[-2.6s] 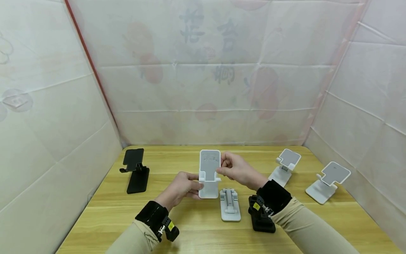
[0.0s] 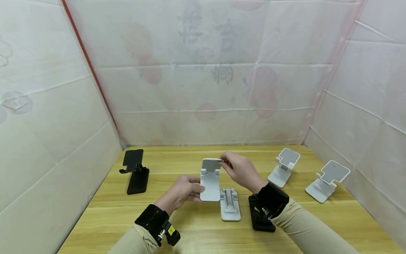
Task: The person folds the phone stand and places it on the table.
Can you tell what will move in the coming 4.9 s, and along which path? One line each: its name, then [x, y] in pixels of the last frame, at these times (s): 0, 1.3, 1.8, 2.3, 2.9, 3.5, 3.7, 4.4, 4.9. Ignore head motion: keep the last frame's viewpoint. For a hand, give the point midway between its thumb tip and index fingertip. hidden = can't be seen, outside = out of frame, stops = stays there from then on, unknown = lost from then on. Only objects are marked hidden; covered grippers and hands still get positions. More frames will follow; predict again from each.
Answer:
white folding phone stand: [211, 179] [205, 178] [205, 176] [205, 175] [206, 176] [207, 178] [207, 178] [205, 184] [198, 199]
left hand: [202, 187] [198, 181] [195, 173] [195, 176] [196, 177] [197, 179] [197, 180] [196, 185] [189, 200]
right hand: [217, 165] [213, 180] [214, 180] [214, 186] [212, 184] [212, 184] [212, 186] [213, 187] [231, 175]

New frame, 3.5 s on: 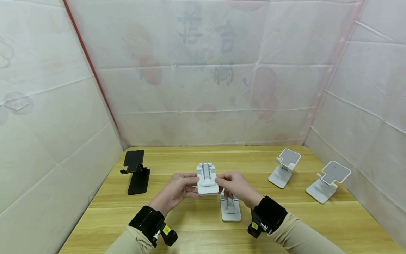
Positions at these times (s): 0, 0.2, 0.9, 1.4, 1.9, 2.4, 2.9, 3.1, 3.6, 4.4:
white folding phone stand: [207, 179] [207, 179] [205, 185] [198, 200] [198, 204] stops
left hand: [198, 180] [198, 180] [196, 185] [189, 200] [188, 204] [181, 202] [138, 176] [124, 173] [117, 167] [124, 166]
right hand: [212, 184] [212, 186] [214, 187] [232, 176] [234, 181] [228, 191] [223, 209] [222, 220] [225, 221] [225, 222]

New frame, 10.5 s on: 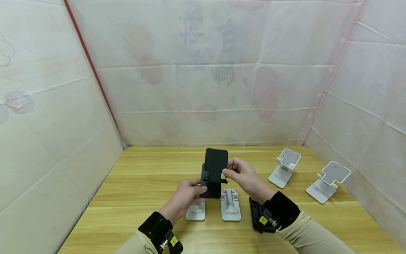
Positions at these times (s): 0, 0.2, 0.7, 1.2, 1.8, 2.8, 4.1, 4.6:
right hand: [221, 171] [222, 172] [223, 173] [223, 174] [225, 174] [227, 172] [219, 159] [217, 161]

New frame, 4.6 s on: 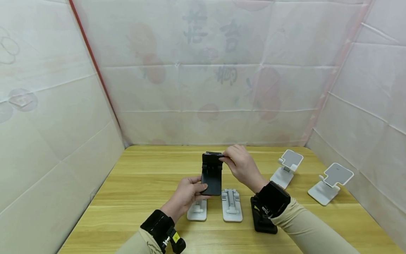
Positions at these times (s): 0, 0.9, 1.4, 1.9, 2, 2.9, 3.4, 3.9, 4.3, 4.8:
left hand: [205, 182] [204, 182] [203, 180] [203, 178] [203, 178] [204, 175] stops
right hand: [219, 161] [219, 171] [218, 175] [219, 177] [220, 178] [220, 181] [221, 178] [219, 180] [218, 178] [218, 176]

